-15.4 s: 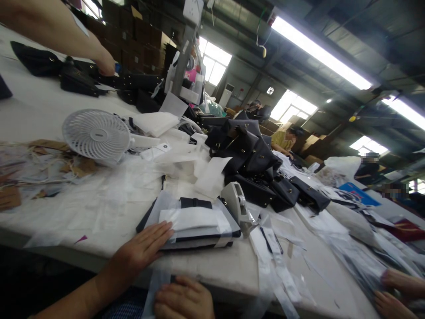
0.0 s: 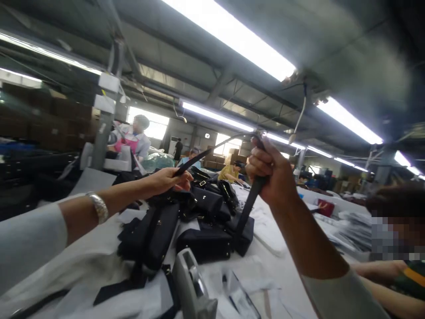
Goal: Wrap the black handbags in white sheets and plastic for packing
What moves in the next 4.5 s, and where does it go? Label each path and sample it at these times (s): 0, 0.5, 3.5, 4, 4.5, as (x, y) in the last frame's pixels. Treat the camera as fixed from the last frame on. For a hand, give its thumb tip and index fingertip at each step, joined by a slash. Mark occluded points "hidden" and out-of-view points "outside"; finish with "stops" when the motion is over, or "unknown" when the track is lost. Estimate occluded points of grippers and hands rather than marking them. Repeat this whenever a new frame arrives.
black leather strap: (222, 144) (109, 296) outside outside outside
left hand: (194, 175)/(193, 180) outside unknown
right hand: (261, 132)/(257, 143) (235, 290)/(225, 263) outside outside (173, 317)/outside

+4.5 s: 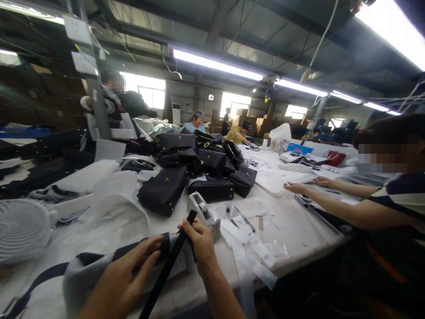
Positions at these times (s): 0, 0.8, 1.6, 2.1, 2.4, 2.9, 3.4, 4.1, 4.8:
black handbag wrapped in white sheets: (123, 276) (159, 261) (164, 255) (164, 256) stops
black leather strap: (166, 270) (191, 222) (184, 225) (190, 232) (192, 233) (192, 233) (194, 237) stops
left hand: (154, 258)/(158, 244) (197, 221)/(196, 218) (189, 230)/(192, 226) (189, 232)/(191, 233) (190, 232)/(191, 236) (187, 232)/(189, 233) unknown
right hand: (182, 221)/(177, 227) (196, 240)/(193, 227) (195, 243)/(196, 231) (194, 245)/(196, 233) (193, 245)/(197, 231) (194, 244)/(198, 231) (186, 242)/(193, 229) (187, 241)/(193, 231) (188, 246)/(192, 233)

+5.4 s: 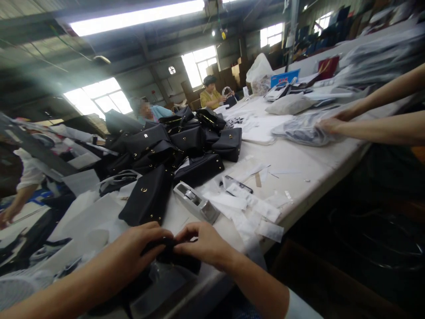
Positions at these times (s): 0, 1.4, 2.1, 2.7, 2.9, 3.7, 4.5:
black handbag wrapped in white sheets: (139, 282) (155, 278) (157, 276) (157, 275) (157, 275) (155, 278) (147, 282)
black leather strap: (166, 243) (179, 242) (175, 244) (173, 246) (172, 246) (170, 248) (165, 257)
left hand: (163, 243)/(174, 243) (172, 250)/(174, 246) (172, 253)/(174, 244) (173, 254)/(175, 243) (173, 254)/(174, 242) (171, 249)/(168, 249) (169, 256)/(164, 254)
right hand: (174, 251)/(173, 245) (206, 236)/(204, 233) (191, 243)/(191, 243) (183, 246)/(183, 244) (178, 245)/(176, 245) (173, 247)/(175, 249) (170, 260)/(169, 255)

